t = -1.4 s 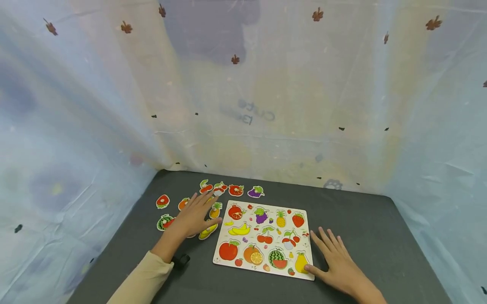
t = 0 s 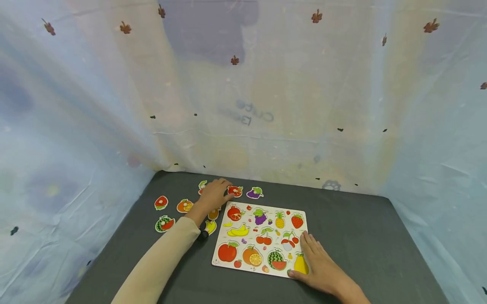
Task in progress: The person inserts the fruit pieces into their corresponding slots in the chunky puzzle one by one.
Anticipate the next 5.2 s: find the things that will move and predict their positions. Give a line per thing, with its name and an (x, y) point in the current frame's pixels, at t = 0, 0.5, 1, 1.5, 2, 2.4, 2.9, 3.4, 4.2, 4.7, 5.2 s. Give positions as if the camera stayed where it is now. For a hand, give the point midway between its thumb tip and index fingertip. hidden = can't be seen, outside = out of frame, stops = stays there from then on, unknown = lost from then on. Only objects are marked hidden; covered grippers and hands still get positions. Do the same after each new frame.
red pomegranate puzzle piece: (235, 192) (235, 192) (236, 192) (236, 193) (236, 194) (237, 199) (237, 205) (236, 211) stops
left hand: (229, 191) (229, 190) (231, 192) (231, 192) (231, 193) (232, 199) (232, 204) (232, 211) (232, 214) stops

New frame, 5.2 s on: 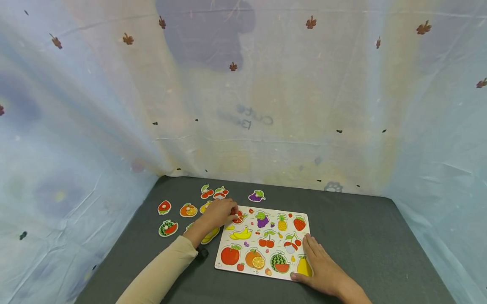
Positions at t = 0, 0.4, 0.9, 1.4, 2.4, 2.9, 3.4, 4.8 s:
left hand: (234, 218) (234, 218) (235, 218) (242, 213) (252, 200) stops

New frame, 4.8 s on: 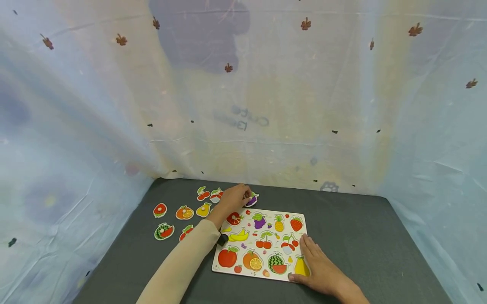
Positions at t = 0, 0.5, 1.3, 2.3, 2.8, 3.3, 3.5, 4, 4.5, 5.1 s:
purple grapes puzzle piece: (250, 199) (251, 201) (255, 211) (260, 220) stops
left hand: (248, 199) (248, 202) (252, 211) (257, 219) (257, 220) stops

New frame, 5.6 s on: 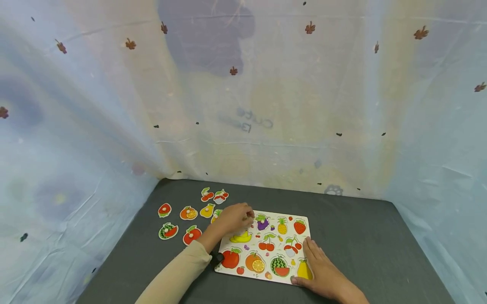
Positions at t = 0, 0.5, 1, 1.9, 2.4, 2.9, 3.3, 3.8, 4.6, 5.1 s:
yellow pineapple puzzle piece: (217, 215) (217, 215) (217, 215) (217, 218) (217, 219) (217, 218) (220, 216) (226, 214) (246, 216) (259, 221)
left hand: (250, 222) (237, 218) (219, 216) (212, 219) (213, 219) (214, 219) (215, 217) (222, 216) (243, 217) (255, 222)

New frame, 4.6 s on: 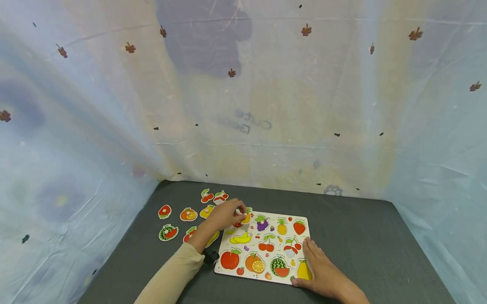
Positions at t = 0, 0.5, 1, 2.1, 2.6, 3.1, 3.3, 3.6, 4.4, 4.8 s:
yellow pineapple puzzle piece: (246, 216) (258, 221) (267, 223) (279, 225) stops
left hand: (242, 218) (255, 222) (264, 225) (276, 226) (279, 226) (278, 227) (279, 227) (278, 228) (277, 226) (269, 220)

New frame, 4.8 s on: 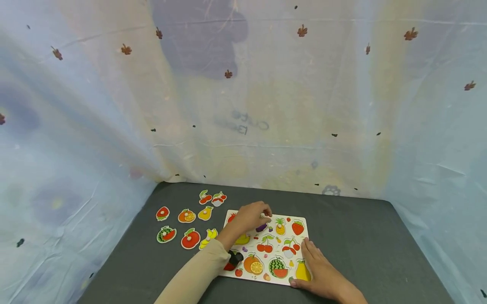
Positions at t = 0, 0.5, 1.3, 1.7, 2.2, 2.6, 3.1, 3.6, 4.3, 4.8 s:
left hand: (268, 221) (252, 216) (224, 211) (209, 209) (190, 210) (173, 212) (162, 214) stops

